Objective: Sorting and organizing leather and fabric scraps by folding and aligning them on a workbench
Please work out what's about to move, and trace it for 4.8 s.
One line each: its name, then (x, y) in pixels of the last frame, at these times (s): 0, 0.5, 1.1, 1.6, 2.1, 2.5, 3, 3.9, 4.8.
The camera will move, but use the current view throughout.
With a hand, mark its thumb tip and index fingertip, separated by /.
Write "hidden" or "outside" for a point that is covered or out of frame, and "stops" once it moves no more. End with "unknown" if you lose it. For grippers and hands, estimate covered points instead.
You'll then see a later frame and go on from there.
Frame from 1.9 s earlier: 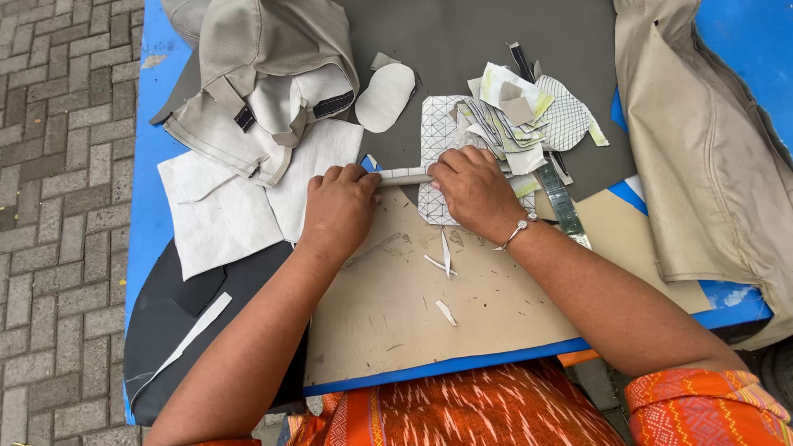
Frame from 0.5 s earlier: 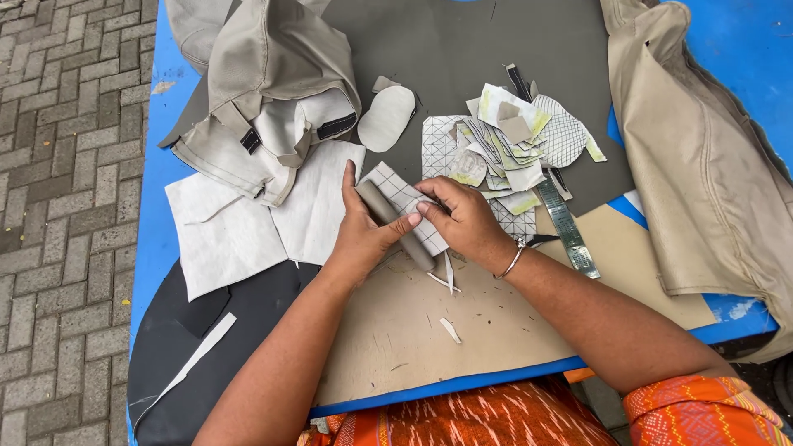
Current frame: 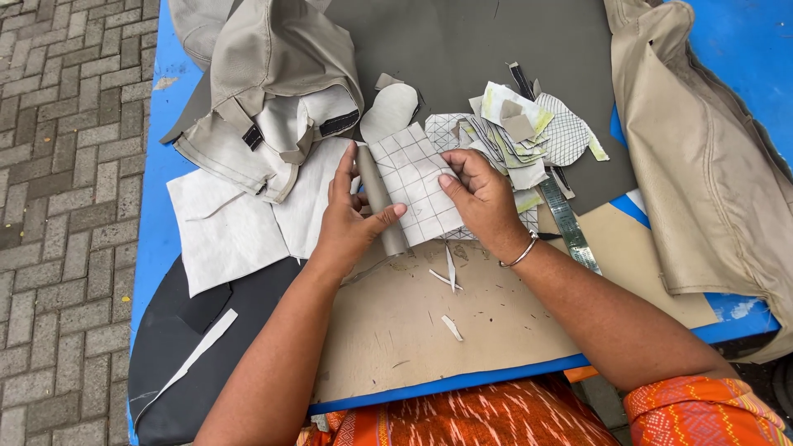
gray leather sheet with grid-marked white back: (409, 190) (415, 167) (414, 184) (408, 177) (415, 188) (414, 187) (410, 184) (403, 170) (407, 169)
left hand: (400, 208)/(348, 147) (413, 233)/(409, 171) (392, 211)/(397, 204) (378, 220)/(396, 210) (396, 249)/(400, 216) (395, 225)/(398, 208) (403, 247)/(394, 202) (405, 244)/(400, 206) (401, 239)/(400, 207)
right hand: (450, 173)/(445, 154) (450, 183)/(443, 152) (450, 185)/(450, 187) (424, 226)/(422, 217) (426, 191)/(427, 147) (421, 239)/(419, 202) (440, 242)/(434, 225) (443, 215)/(430, 218) (434, 243)/(419, 253)

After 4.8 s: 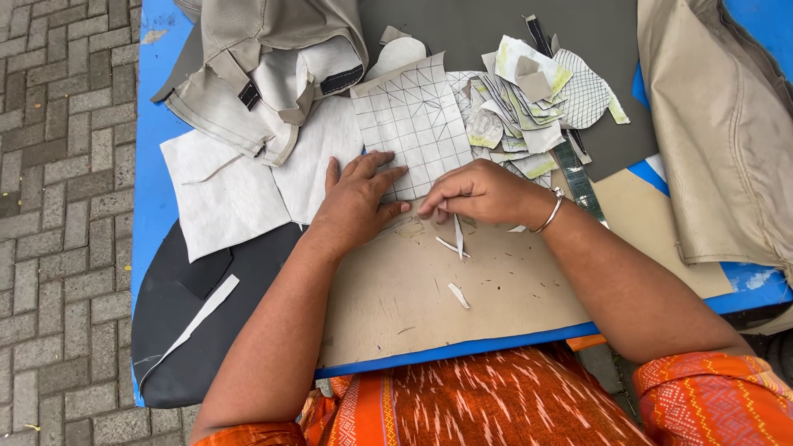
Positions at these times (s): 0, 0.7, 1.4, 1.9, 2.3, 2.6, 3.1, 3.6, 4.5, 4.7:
left hand: (405, 205)/(404, 172) (410, 202)/(407, 181) (391, 189)/(393, 182) (389, 185)/(394, 174) (386, 181)/(396, 181) (390, 182)/(397, 183) (388, 199)/(400, 187) (387, 195)/(399, 186) (397, 193)/(398, 189) (396, 194)/(396, 191)
right hand: (440, 207)/(424, 218) (436, 182)/(439, 178) (434, 185)/(435, 175) (436, 175)/(432, 175) (439, 171)/(432, 177) (439, 172)/(432, 177) (431, 178)/(427, 183) (429, 179)/(426, 182) (433, 189)/(438, 184) (437, 186)/(439, 187)

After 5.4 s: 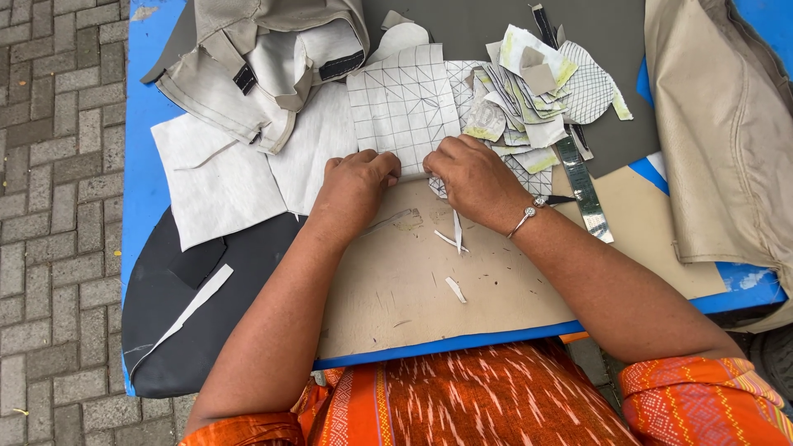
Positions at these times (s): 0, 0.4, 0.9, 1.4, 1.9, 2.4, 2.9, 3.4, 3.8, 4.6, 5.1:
left hand: (389, 178)/(393, 175) (396, 183)/(406, 181) (389, 181)/(408, 176) (393, 184)/(422, 174) (397, 188)/(428, 174) (394, 188)/(423, 174) (383, 184)/(382, 177) (380, 182)/(382, 176) (387, 182)/(386, 179) (382, 172)/(387, 172) (386, 178)/(395, 175)
right hand: (436, 168)/(433, 173) (437, 168)/(436, 172) (446, 169)/(446, 170) (449, 166)/(452, 166) (457, 165)/(459, 166) (442, 171)/(441, 168) (442, 169)/(440, 170) (442, 169)/(440, 172) (434, 173)/(438, 171) (438, 163)/(437, 168) (429, 173)/(427, 178)

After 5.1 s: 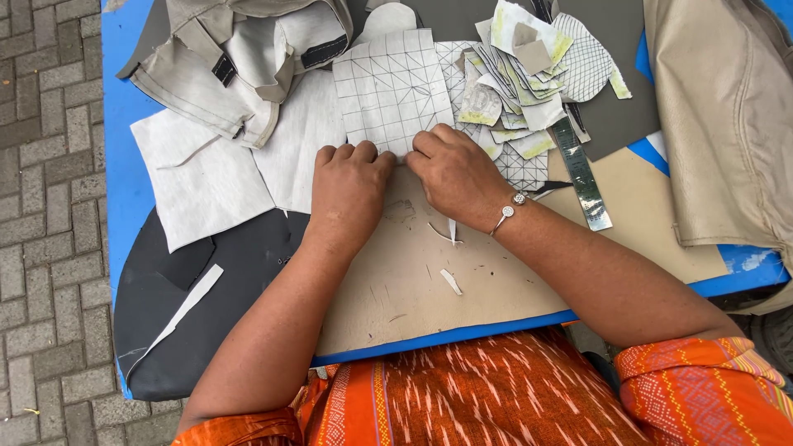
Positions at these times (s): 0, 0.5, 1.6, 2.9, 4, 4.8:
right hand: (420, 162)/(417, 168) (431, 152)/(424, 155) (424, 150)/(424, 154) (429, 156)/(427, 157) (428, 144)/(423, 149) (429, 148)/(419, 151)

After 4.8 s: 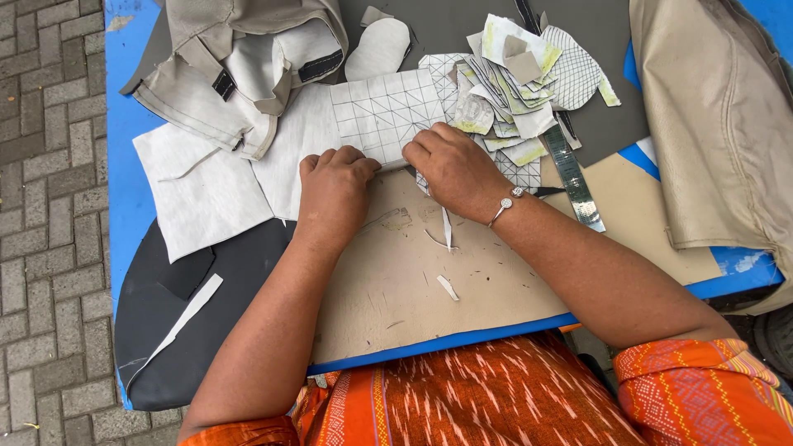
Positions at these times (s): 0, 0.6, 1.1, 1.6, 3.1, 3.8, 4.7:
left hand: (364, 171)/(374, 170) (366, 168)/(374, 164) (370, 169)/(372, 164) (370, 166)/(373, 165) (370, 173)/(373, 162) (376, 175)/(370, 169) (381, 172)/(377, 170)

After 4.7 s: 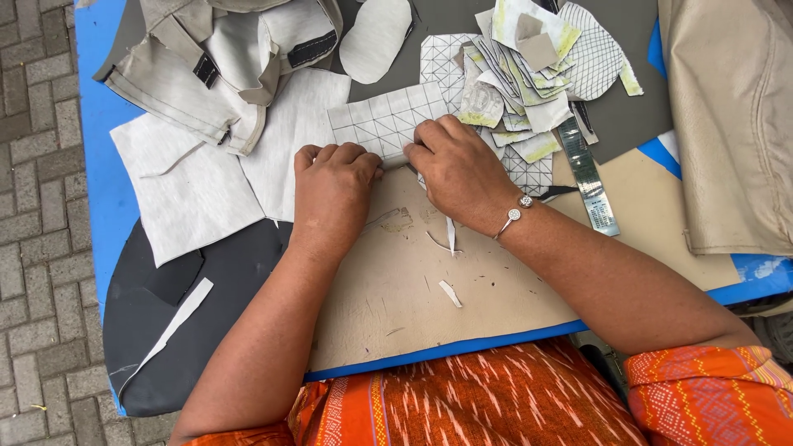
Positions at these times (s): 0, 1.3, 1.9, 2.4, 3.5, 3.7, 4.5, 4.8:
gray leather sheet with grid-marked white back: (389, 129) (387, 133) (388, 138) (389, 137) (384, 139) (390, 148) stops
left hand: (378, 168)/(374, 166) (373, 169)/(365, 162) (368, 166)/(364, 158) (367, 172)/(362, 163) (361, 165)/(362, 156) (363, 171)/(365, 165) (360, 167)/(361, 157) (357, 158)/(357, 155)

